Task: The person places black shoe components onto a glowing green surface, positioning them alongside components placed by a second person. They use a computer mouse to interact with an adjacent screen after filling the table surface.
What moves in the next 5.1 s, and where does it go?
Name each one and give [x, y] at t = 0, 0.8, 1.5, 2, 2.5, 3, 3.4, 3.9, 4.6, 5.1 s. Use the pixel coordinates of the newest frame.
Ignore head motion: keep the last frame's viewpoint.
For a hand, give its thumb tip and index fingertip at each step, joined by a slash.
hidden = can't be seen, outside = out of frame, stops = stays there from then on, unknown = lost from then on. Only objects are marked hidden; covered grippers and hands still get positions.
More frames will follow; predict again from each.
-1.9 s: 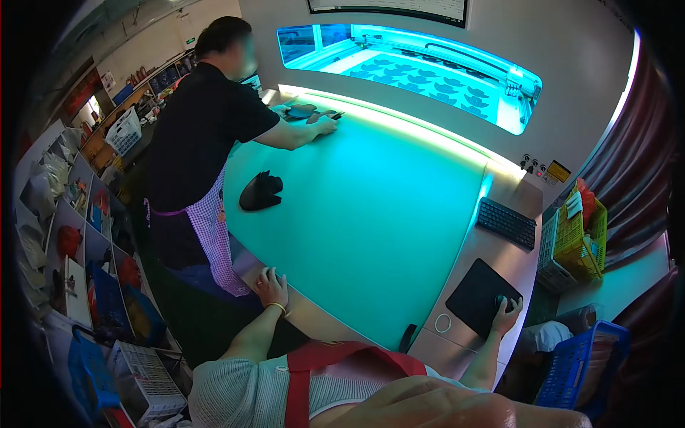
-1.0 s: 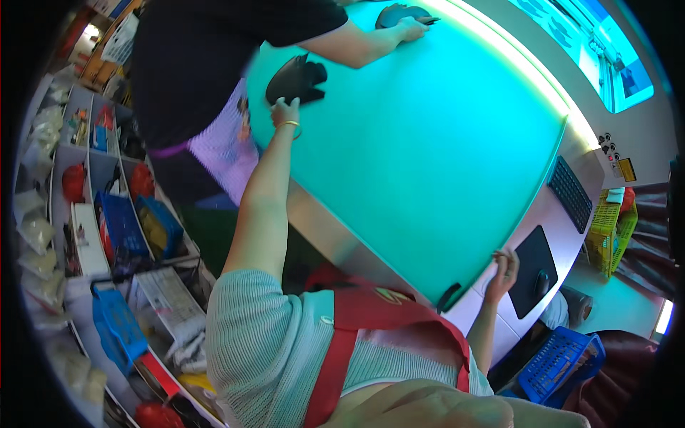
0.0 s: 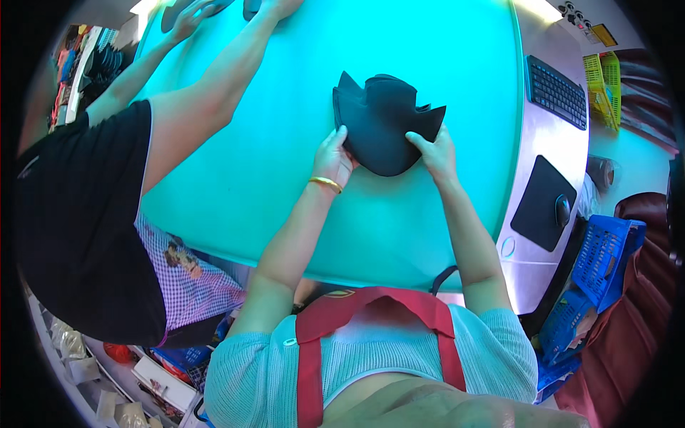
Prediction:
black shoe component: [385, 126] [456, 9] stops
black shoe component: hidden hidden [444, 129] [444, 129] [444, 129] [444, 129] [444, 129] [447, 130] [455, 81] [456, 85]
black shoe component: hidden [371, 18] [381, 24] [362, 4] [357, 44] [353, 7] [356, 2] [348, 1] stops
black shoe component: hidden hidden hidden hidden hidden [357, 52] [360, 56] [359, 65] [354, 72] [354, 72]
black shoe component: hidden hidden hidden [329, 109] [314, 153] [319, 153] [319, 153] [319, 153] [321, 156] [410, 170]
left hand: [346, 126]/[355, 119] [344, 18]/[335, 16] [342, 33]/[336, 27] [302, 125]/[298, 115] [293, 174]/[284, 161] [367, 112]/[369, 92] [377, 85]/[376, 80] [363, 113]/[370, 94] [328, 165]/[299, 139] [366, 181]/[356, 152]
right hand: [408, 132]/[423, 118] [435, 33]/[450, 10] [378, 50]/[380, 23] [345, 14]/outside [340, 119]/[342, 84] [346, 25]/[346, 4] [350, 19]/outside [414, 104]/[426, 76] [435, 76]/[450, 48] [408, 189]/[409, 156]

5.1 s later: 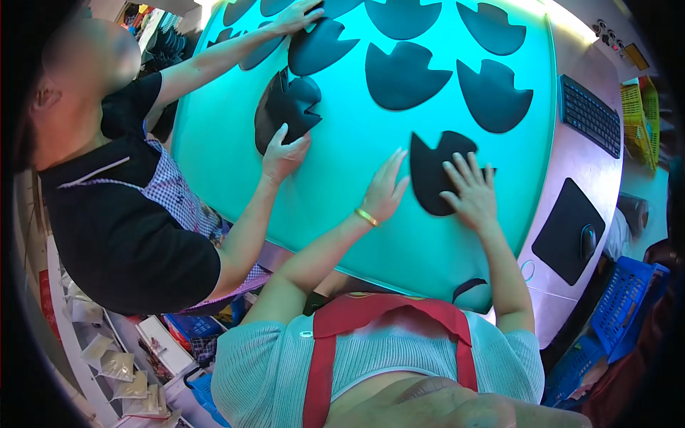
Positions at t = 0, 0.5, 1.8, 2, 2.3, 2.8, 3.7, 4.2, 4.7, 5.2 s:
black shoe component: [446, 171] [476, 171] [485, 167] stops
black shoe component: hidden hidden [292, 77] [363, 167] [378, 178] [404, 151] [403, 166] [394, 155] [381, 155] [381, 155]
black shoe component: hidden hidden hidden hidden hidden [437, 239] [453, 257] stops
black shoe component: hidden hidden hidden hidden hidden [316, 165] [324, 175] [321, 181] [322, 188] [322, 188]
black shoe component: hidden hidden hidden hidden hidden hidden hidden hidden [282, 102] [263, 171]
black shoe component: [319, 47] [315, 48] hidden hidden hidden hidden hidden [338, 46] stops
left hand: [406, 178]/[400, 150] [349, 49]/[326, 32] [280, 107]/[270, 75] [336, 160]/[331, 134] [343, 155]/[338, 149] [288, 155]/[289, 146] [361, 211]/[358, 190] [327, 217]/[332, 200] [298, 126]/[297, 117] [263, 195]/[262, 183]
right hand: [444, 194]/[448, 163] [462, 196]/[476, 161] [378, 184]/[401, 140] [399, 186]/[409, 152] [407, 187]/[431, 160] [427, 271]/[432, 242] [391, 218]/[396, 188] [387, 163]/[384, 134] [321, 132]/[314, 108] [334, 122]/[317, 115]

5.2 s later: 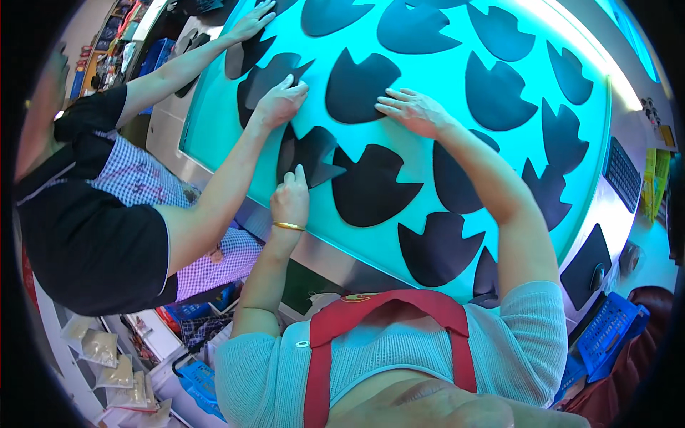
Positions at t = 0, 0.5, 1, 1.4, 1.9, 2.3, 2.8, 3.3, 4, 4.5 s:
black shoe component: [360, 87] [378, 92] [390, 96] stops
black shoe component: [308, 156] [283, 152] stops
black shoe component: [416, 28] [416, 28] [416, 28] [416, 28] [416, 28] [416, 28] [412, 27] [415, 43] [412, 43] [415, 37]
left hand: [300, 183]/[300, 168] [286, 164]/[279, 164] [375, 217]/[381, 186] [368, 210]/[378, 182] [419, 269]/[444, 251] [414, 266]/[439, 250] [411, 64]/[411, 52] [428, 13]/outside [434, 5]/outside [426, 37]/[402, 18]
right hand: [398, 114]/[379, 101] [424, 109]/[403, 102] [454, 162]/[446, 143] [445, 187]/[455, 161] [486, 117]/[506, 99] [486, 116]/[507, 97] [500, 143]/[508, 121] [474, 57]/[478, 40] [471, 56]/[484, 38] [454, 54]/[461, 34]

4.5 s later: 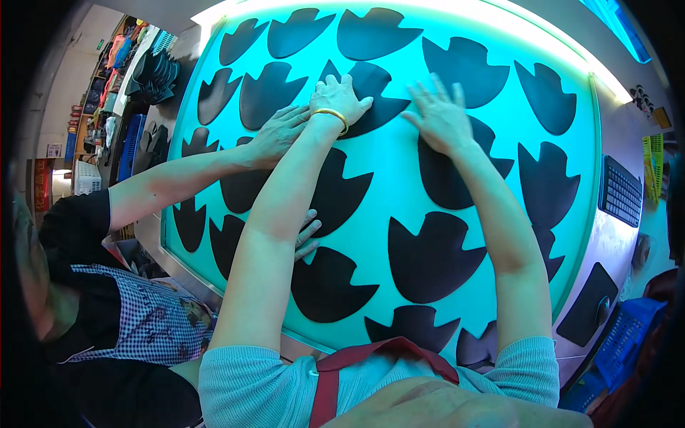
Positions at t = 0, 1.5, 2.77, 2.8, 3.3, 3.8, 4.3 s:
black shoe component: [544, 257] [544, 257] [544, 257] [544, 257] [544, 257] [529, 266] [531, 266]
black shoe component: [478, 345] [488, 351] [486, 333] [488, 332] [496, 345] stops
left hand: [370, 100]/[342, 82] [410, 344]/[427, 329] unknown
right hand: [404, 115]/[410, 84] [466, 349]/[470, 339] [494, 331]/[512, 313] [494, 330]/[512, 312] [602, 305]/[611, 300] [539, 208]/[540, 186] [551, 205]/[559, 181]

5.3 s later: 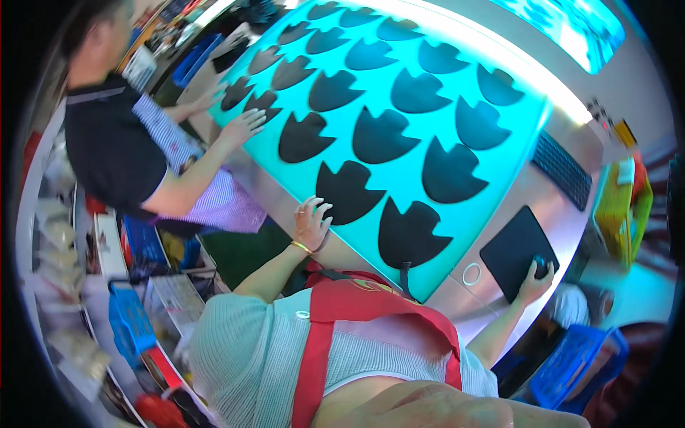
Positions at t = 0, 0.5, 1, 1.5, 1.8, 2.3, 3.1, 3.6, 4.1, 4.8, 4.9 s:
right hand: [535, 262]/[551, 262] [534, 261]/[550, 263] [535, 260]/[550, 263] [535, 260]/[550, 263] [540, 261]/[553, 264] [540, 260]/[554, 262] [545, 259]/[557, 265] [548, 268]/[559, 273] [550, 274]/[560, 279] [530, 268]/[552, 273] [535, 262]/[557, 267]

